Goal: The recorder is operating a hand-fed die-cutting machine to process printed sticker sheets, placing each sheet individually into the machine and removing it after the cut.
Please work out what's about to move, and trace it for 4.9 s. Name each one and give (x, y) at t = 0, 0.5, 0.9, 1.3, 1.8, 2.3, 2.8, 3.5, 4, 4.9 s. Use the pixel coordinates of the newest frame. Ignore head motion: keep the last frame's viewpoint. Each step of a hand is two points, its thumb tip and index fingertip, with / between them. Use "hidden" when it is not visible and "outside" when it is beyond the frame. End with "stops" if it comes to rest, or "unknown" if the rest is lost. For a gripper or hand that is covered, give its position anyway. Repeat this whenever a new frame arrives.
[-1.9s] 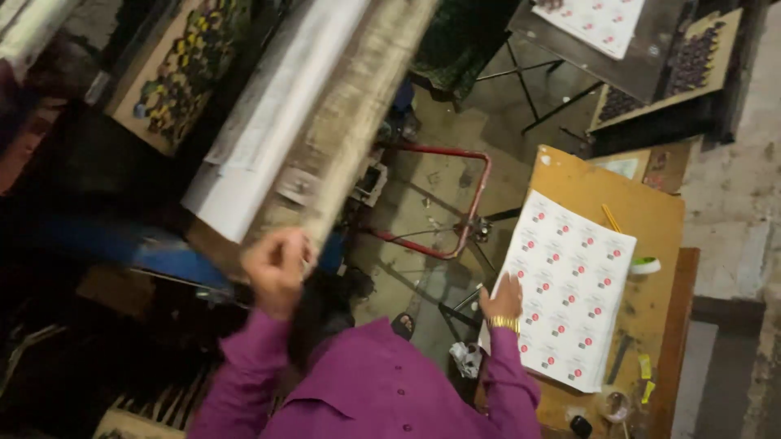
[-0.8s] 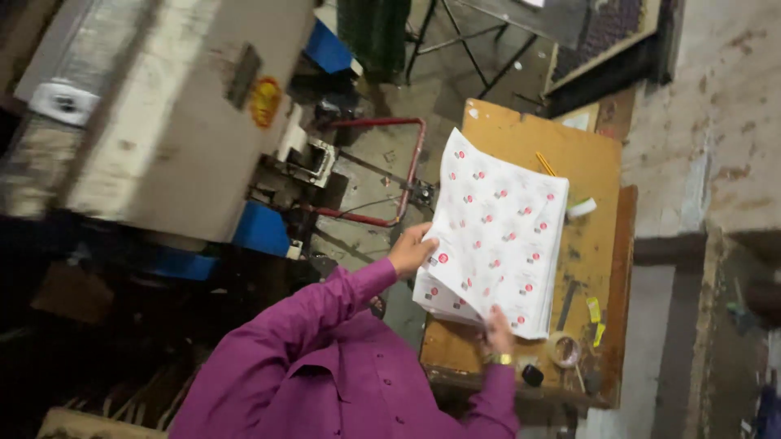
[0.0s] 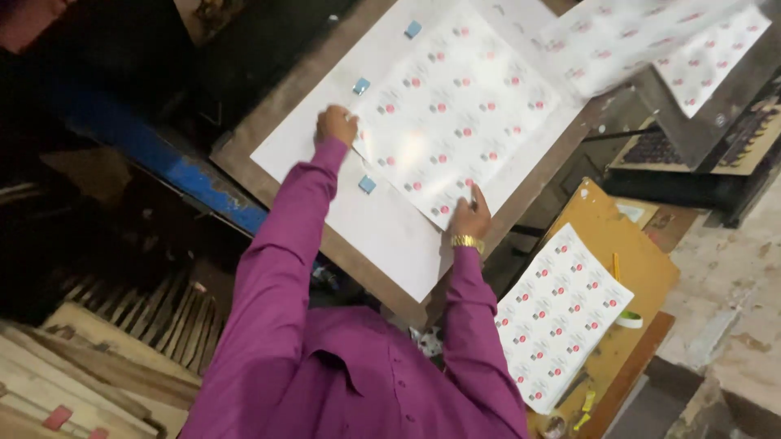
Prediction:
printed sticker sheet: (454, 112) (454, 132) (454, 132) (454, 132) (454, 132) (454, 132) (454, 132) hidden hidden hidden
printed sticker sheet: (561, 317) (561, 317) (561, 317) (552, 326) (523, 274) (458, 132) (397, 93) hidden hidden (608, 68)
printed sticker sheet: hidden hidden hidden hidden (561, 327) (561, 327) (561, 327) (561, 327) (574, 323) (446, 118)
left hand: (356, 121)/(346, 118) (368, 189)/(365, 187) (476, 356)/(476, 352) (509, 359)/(502, 357) (537, 333)/(540, 328) (365, 152)/(359, 154) (287, 120)/(270, 112) (496, 375)/(494, 367) (538, 354)/(536, 351) (346, 120)/(337, 117)
right hand: (465, 200)/(478, 185) (516, 286)/(532, 274) (502, 353)/(531, 340) (541, 373)/(558, 363) (525, 352)/(524, 341) (483, 223)/(491, 205) (465, 217)/(473, 198) (510, 353)/(529, 339) (560, 391)/(572, 388) (464, 199)/(470, 184)

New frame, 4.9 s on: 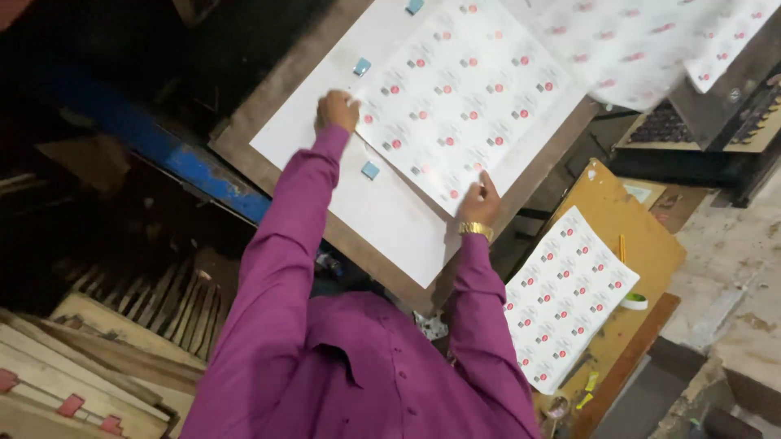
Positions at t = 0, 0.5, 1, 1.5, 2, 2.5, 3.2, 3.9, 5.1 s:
printed sticker sheet: (461, 104) (411, 104) (411, 104) (411, 104) (411, 104) (411, 104) hidden hidden hidden
printed sticker sheet: (566, 299) (566, 299) (566, 299) (567, 299) (561, 225) (456, 94) hidden hidden (723, 17)
printed sticker sheet: hidden hidden hidden hidden (579, 306) (579, 306) (579, 306) (574, 297) (434, 77)
left hand: (358, 106)/(349, 104) (336, 144)/(338, 144) (490, 345)/(488, 340) (535, 335)/(537, 334) (512, 266)/(509, 264) (356, 98)/(345, 95) (455, 255)/(457, 254) (537, 328)/(535, 328) (320, 85)/(309, 80)
right hand: (478, 186)/(485, 171) (515, 256)/(532, 242) (505, 326)/(532, 312) (560, 369)/(577, 366) (553, 310)/(548, 292) (468, 182)/(483, 166) (502, 308)/(536, 301) (562, 359)/(580, 358) (449, 171)/(463, 154)

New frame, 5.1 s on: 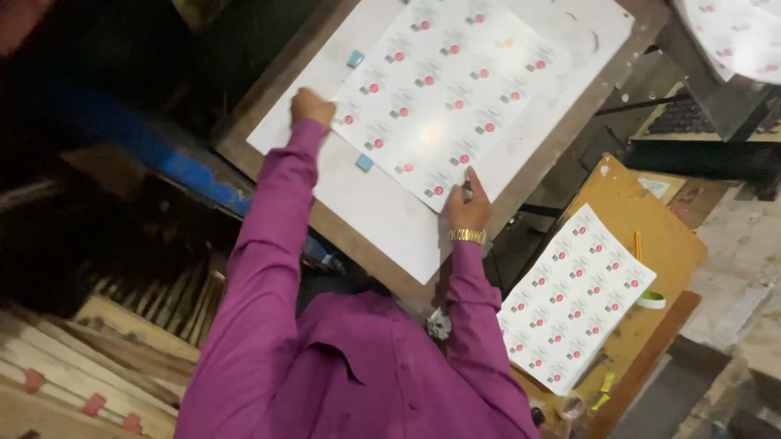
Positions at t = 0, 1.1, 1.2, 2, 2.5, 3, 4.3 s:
printed sticker sheet: (442, 95) hidden hidden (367, 90) (367, 90) hidden hidden
printed sticker sheet: (574, 298) (606, 330) (604, 330) (501, 146) (421, 100) hidden (405, 129)
printed sticker sheet: hidden hidden hidden (573, 313) (573, 313) (573, 313) (600, 242)
left hand: (328, 108)/(317, 104) (530, 348)/(522, 346) (535, 342)/(534, 340) (392, 179)/(386, 185) (308, 116)/(296, 110) (466, 295)/(469, 289) (516, 281)/(509, 281)
right hand: (461, 189)/(475, 172) (546, 343)/(563, 330) (566, 359)/(581, 351) (517, 247)/(523, 226) (446, 195)/(458, 176) (511, 327)/(545, 318) (563, 309)/(569, 289)

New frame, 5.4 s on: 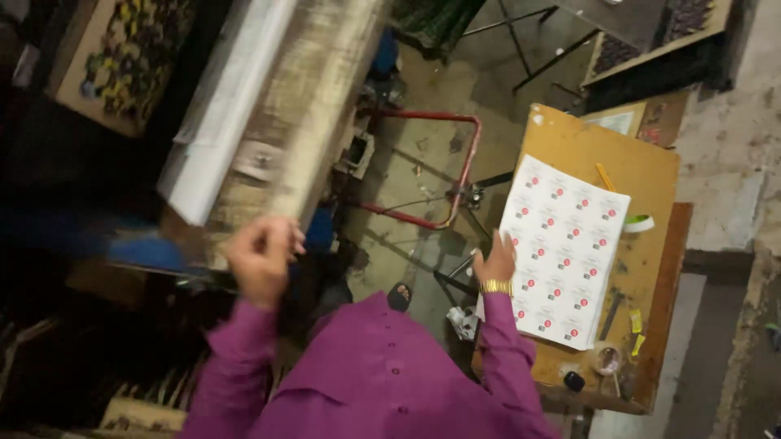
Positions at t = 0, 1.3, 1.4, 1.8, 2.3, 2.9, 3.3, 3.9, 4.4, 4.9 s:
printed sticker sheet: (559, 251) (521, 197) (467, 176) (282, 88) (204, 99) (204, 99) (204, 99) (204, 99) (204, 99) hidden
printed sticker sheet: hidden (556, 230) (556, 230) (556, 230) (556, 230) (556, 230) (554, 231) (424, 131) (284, 69) (191, 87)
left hand: (285, 214)/(295, 216) (464, 236)/(464, 234) (395, 213)/(396, 216) (242, 134)/(233, 135) (194, 150)/(189, 144) (473, 294)/(475, 289) (511, 270)/(516, 265) (360, 200)/(364, 200) (213, 118)/(201, 119) (231, 205)/(235, 199)
right hand: (474, 247)/(493, 225) (514, 264)/(515, 243) (493, 235)/(492, 213) (373, 159)/(376, 140) (440, 202)/(442, 184) (489, 273)/(503, 252) (562, 299)/(580, 290) (479, 220)/(472, 202) (355, 144)/(359, 122) (457, 239)/(469, 221)

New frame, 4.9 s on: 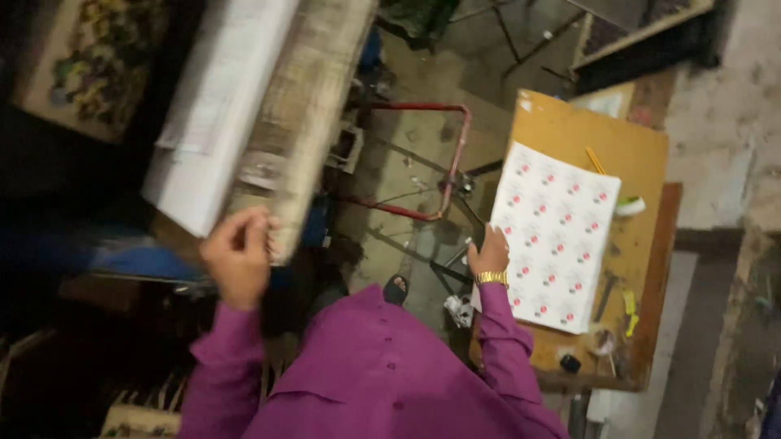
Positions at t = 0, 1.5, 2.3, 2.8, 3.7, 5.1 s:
printed sticker sheet: (549, 237) (417, 148) (261, 114) (261, 114) (261, 114) hidden
printed sticker sheet: hidden (560, 243) (560, 243) (560, 243) (536, 223) hidden
left hand: (265, 214)/(269, 208) (364, 197)/(369, 197) (226, 177)/(222, 168) (492, 309)/(493, 303) (515, 264)/(519, 255) (420, 274)/(422, 269)
right hand: (472, 241)/(483, 222) (490, 218)/(485, 195) (446, 218)/(451, 199) (487, 280)/(506, 258) (535, 290)/(530, 281) (475, 288)/(503, 266)

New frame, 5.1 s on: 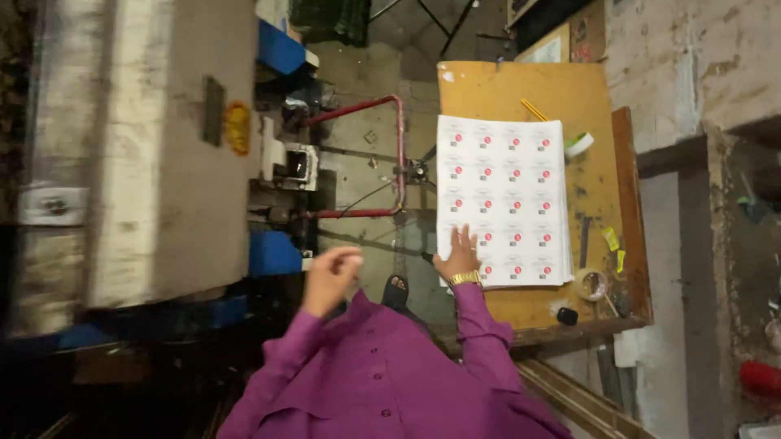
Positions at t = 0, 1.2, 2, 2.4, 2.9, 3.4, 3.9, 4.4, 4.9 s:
printed sticker sheet: (503, 201) (371, 162) (102, 119) hidden hidden hidden (101, 147) (101, 147) hidden
printed sticker sheet: hidden (503, 179) (503, 179) (503, 179) (474, 176) (451, 167) (297, 81) (222, 119) hidden
left hand: (353, 259)/(355, 254) (329, 225)/(335, 223) (84, 201)/(74, 201) outside (431, 248)/(435, 254) (416, 212)/(420, 201) (186, 201)/(185, 208) (92, 220)/(88, 224) (316, 261)/(322, 261)
right hand: (435, 256)/(455, 225) (439, 211)/(426, 201) (277, 180)/(271, 154) (417, 243)/(439, 218) (437, 236)/(447, 210) (488, 248)/(485, 234) (334, 169)/(327, 151) (260, 189)/(253, 166) (412, 257)/(433, 224)

